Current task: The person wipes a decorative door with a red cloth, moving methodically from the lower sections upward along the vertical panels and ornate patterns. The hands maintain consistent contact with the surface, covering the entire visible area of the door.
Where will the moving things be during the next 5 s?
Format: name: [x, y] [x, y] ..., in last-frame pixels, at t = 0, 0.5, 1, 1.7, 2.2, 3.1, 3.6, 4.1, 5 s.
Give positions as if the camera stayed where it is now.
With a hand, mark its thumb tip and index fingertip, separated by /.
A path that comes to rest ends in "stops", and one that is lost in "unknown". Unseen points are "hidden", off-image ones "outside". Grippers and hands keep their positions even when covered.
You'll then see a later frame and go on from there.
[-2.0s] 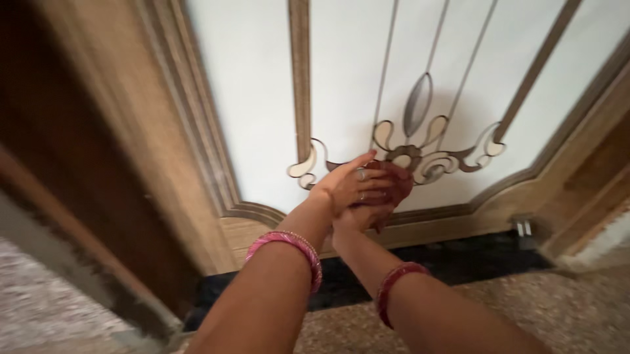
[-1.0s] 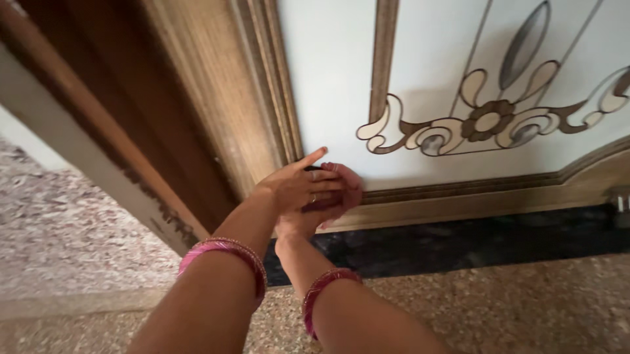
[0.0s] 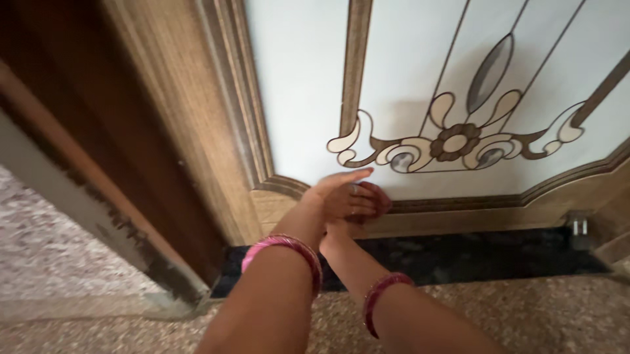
dark red cloth: [374, 200] [434, 196] [476, 196] [461, 160] [513, 155] [486, 120] [537, 101] [538, 146] [603, 100]
left hand: [341, 222]/[367, 204] [399, 217]/[427, 205] [440, 223]/[480, 204] [415, 178]/[456, 156] [452, 194]/[514, 147] [424, 172]/[487, 107] [496, 152]/[527, 93] [502, 181]/[543, 141] [520, 140]/[572, 93]
right hand: [308, 212]/[328, 188] [385, 191]/[390, 187] [445, 197]/[438, 196] [416, 168]/[466, 179] [467, 135]/[468, 135] [467, 127]/[466, 101] [543, 83]/[513, 82] [529, 142]/[515, 133] [555, 110]/[602, 112]

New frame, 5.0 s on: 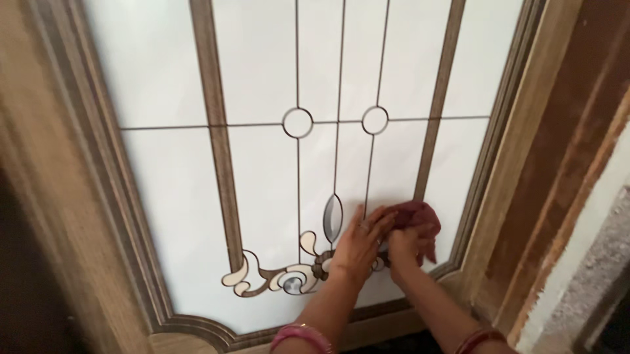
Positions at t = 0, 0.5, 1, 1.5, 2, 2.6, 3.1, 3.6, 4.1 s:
dark red cloth: [413, 222] [418, 204] [448, 194] [347, 157] [341, 156] [444, 122] [467, 154] [462, 147] [471, 146]
left hand: [366, 257]/[388, 222] [382, 246]/[396, 213] [405, 219]/[428, 189] [266, 181]/[314, 137] [282, 171]/[318, 128] [422, 145]/[431, 112] [475, 165]/[461, 157] [433, 124]/[418, 126] [442, 147]/[450, 121]
right hand: [394, 229]/[426, 227] [397, 208]/[433, 184] [423, 198]/[471, 196] [334, 177]/[367, 158] [329, 170]/[339, 143] [437, 141]/[460, 117] [457, 156]/[452, 153] [411, 123]/[424, 112] [428, 144]/[464, 117]

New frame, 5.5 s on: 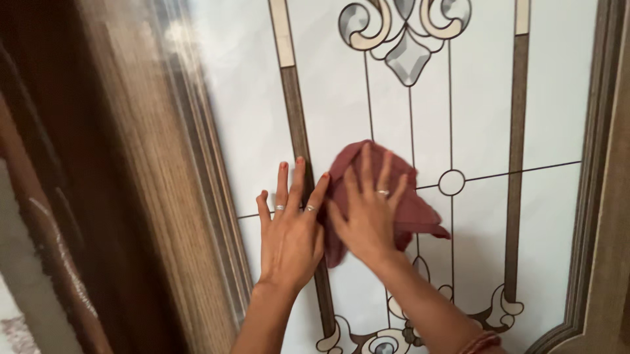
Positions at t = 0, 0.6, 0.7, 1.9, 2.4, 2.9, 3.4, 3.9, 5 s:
dark red cloth: [375, 195] [404, 244] [405, 245] [341, 271] [439, 251] [438, 239] [516, 213] [565, 205] [584, 272]
left hand: [310, 224]/[325, 174] [351, 272]/[365, 220] [352, 273]/[368, 221] [303, 310]/[311, 252] [357, 293]/[393, 241] [390, 295]/[400, 238] [440, 257]/[473, 206] [528, 231]/[565, 196] [537, 266]/[576, 244]
right hand: [331, 205]/[349, 168] [364, 266]/[362, 228] [365, 263]/[367, 225] [331, 318]/[313, 288] [423, 277]/[391, 250] [417, 253]/[421, 214] [477, 219]/[503, 186] [516, 205]/[537, 176] [570, 248]/[621, 261]

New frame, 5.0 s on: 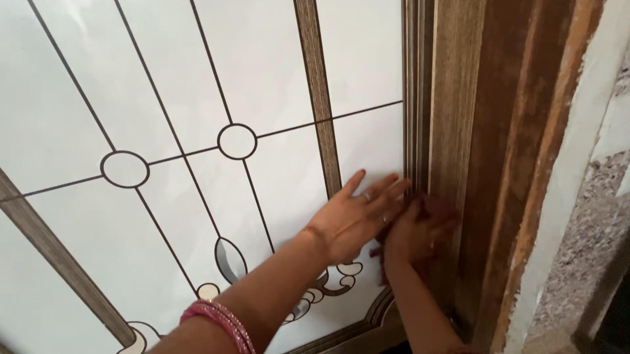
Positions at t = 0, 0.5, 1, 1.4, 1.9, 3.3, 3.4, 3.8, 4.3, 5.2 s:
dark red cloth: [423, 224] [428, 232] [430, 226] [439, 255] [431, 265] [424, 224] [423, 224] [423, 259] [421, 265] [407, 290]
left hand: [355, 234]/[397, 203] [377, 234]/[417, 205] [373, 259]/[412, 228] [395, 288]/[425, 258] [397, 278]/[428, 253] [390, 254]/[411, 207] [387, 252]/[409, 200] [398, 247]/[419, 216] [384, 277]/[406, 248] [376, 279]/[399, 257]
right hand: [412, 201]/[457, 209] [425, 205]/[458, 210] [406, 218]/[447, 211] [401, 251]/[428, 242] [410, 246]/[432, 237] [418, 198]/[439, 216] [409, 200]/[443, 206] [418, 241]/[439, 235] [437, 234]/[427, 232] [415, 256]/[404, 244]

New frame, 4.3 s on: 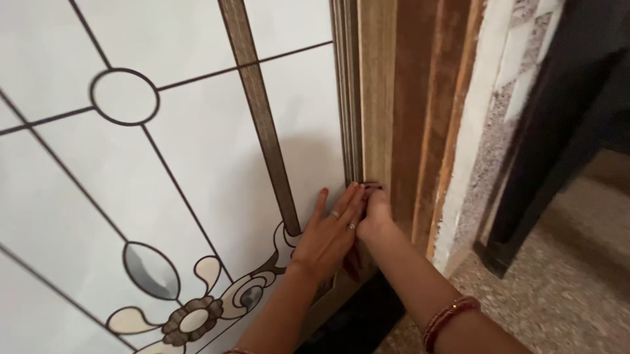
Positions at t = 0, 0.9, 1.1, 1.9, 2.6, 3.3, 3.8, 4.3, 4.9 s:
dark red cloth: [364, 216] [355, 244] [346, 258] [348, 286] [373, 259] [341, 294] [376, 257] [363, 273] [357, 288]
left hand: [341, 235]/[357, 201] [332, 239]/[350, 212] [321, 258]/[335, 229] [323, 294]/[331, 268] [348, 273]/[350, 249] [319, 287]/[324, 266] [352, 272]/[355, 248] [338, 292]/[339, 273] [338, 297]/[341, 275]
right hand: [373, 184]/[364, 184] [357, 210]/[345, 201] [353, 230]/[343, 230] [363, 245]/[364, 242] [387, 221]/[385, 219] [351, 240]/[337, 237] [384, 215]/[384, 232] [364, 240]/[360, 244] [367, 250]/[352, 250]

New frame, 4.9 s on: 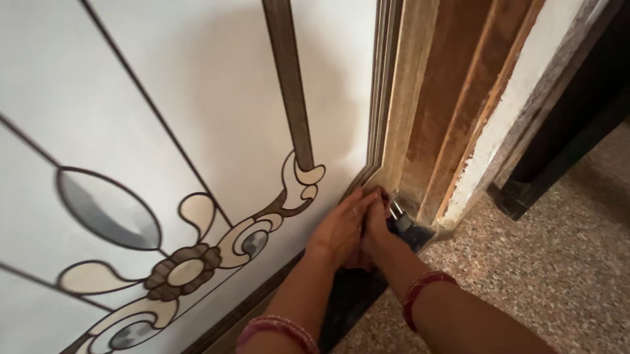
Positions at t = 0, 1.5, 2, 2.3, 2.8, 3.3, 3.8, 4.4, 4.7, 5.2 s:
dark red cloth: [366, 231] [318, 292] [343, 276] [366, 257] [340, 279] [324, 298] [340, 285] [334, 282] [369, 261] [346, 279]
left hand: [349, 241]/[352, 217] [311, 259]/[331, 230] [336, 254]/[338, 223] [359, 241]/[362, 210] [328, 258]/[336, 233] [308, 280]/[314, 250] [320, 267]/[322, 243] [322, 274]/[329, 243] [360, 250]/[362, 220] [326, 279]/[330, 250]
right hand: [376, 192]/[358, 191] [346, 212]/[319, 211] [367, 194]/[342, 189] [390, 186]/[364, 182] [357, 209]/[336, 203] [348, 215]/[324, 208] [360, 207]/[337, 205] [359, 206]/[336, 207] [378, 191]/[359, 202] [353, 208]/[332, 212]

